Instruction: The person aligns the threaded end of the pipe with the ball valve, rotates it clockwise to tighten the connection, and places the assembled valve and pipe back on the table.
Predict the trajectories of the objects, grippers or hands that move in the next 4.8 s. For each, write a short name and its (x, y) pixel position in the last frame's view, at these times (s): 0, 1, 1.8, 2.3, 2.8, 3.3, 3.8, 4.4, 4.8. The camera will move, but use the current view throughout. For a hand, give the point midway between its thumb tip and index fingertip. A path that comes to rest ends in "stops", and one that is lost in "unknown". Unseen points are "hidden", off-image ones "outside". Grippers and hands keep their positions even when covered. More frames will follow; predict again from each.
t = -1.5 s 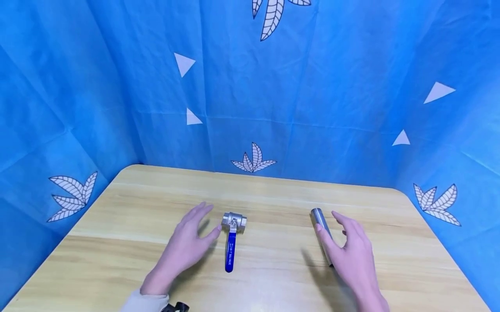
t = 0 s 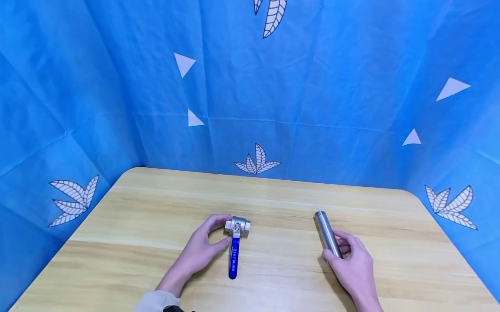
steel ball valve with blue handle: (237, 234) (236, 236) (231, 226) (235, 228) (242, 234) (249, 239) stops
threaded steel pipe: (330, 239) (329, 239) (327, 233) (320, 231) (307, 232) (295, 236) stops
left hand: (228, 228) (232, 231) (226, 224) (230, 225) (239, 230) (246, 236) stops
right hand: (327, 242) (327, 251) (330, 236) (331, 233) (319, 232) (310, 235) (306, 238) (303, 242) (306, 239)

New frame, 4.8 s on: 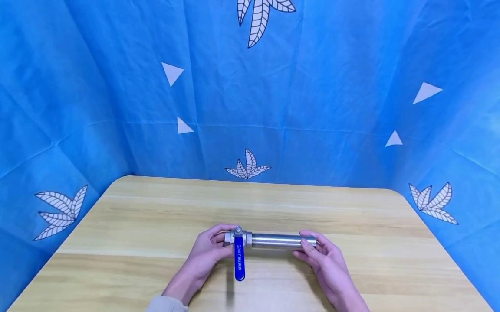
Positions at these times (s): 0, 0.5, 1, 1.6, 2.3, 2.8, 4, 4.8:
right hand: (297, 239) (297, 236) (295, 239) (295, 239) (294, 241) (293, 242) (288, 250) (289, 244)

